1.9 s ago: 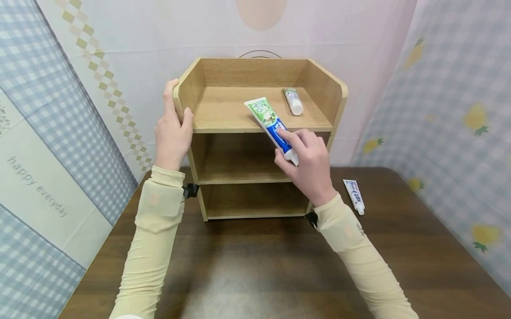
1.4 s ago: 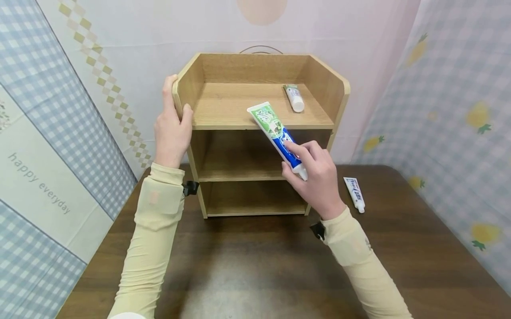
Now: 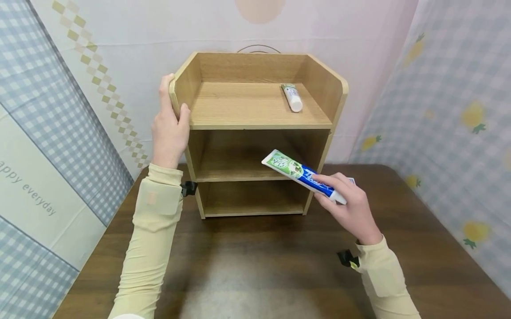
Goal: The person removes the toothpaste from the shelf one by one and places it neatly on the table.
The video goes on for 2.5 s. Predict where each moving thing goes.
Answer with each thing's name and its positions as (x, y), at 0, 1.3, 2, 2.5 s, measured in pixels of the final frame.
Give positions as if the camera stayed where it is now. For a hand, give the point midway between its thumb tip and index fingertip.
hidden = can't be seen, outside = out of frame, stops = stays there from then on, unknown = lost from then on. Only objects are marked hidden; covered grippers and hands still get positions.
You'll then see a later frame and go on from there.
blue and green toothpaste tube: (303, 175) (364, 188) (383, 187) (391, 196)
right hand: (316, 188) (376, 196) (391, 189) (400, 198)

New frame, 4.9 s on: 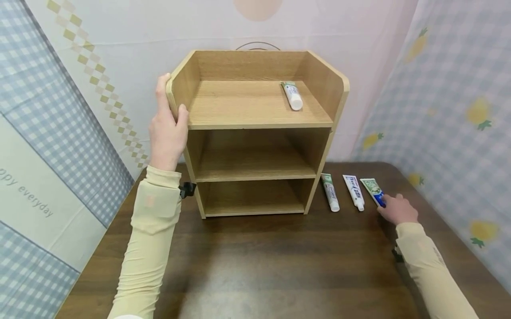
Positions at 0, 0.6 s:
right hand: (382, 202) (370, 171)

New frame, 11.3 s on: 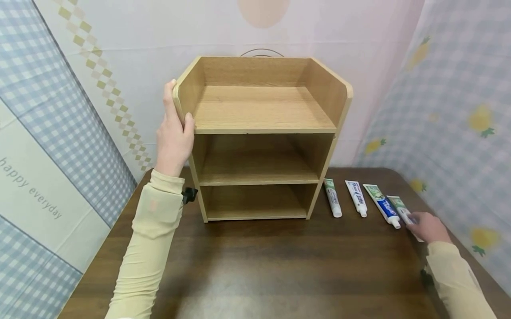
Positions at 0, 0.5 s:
white and green toothpaste tube: (406, 216) (400, 206)
right hand: (410, 221) (404, 211)

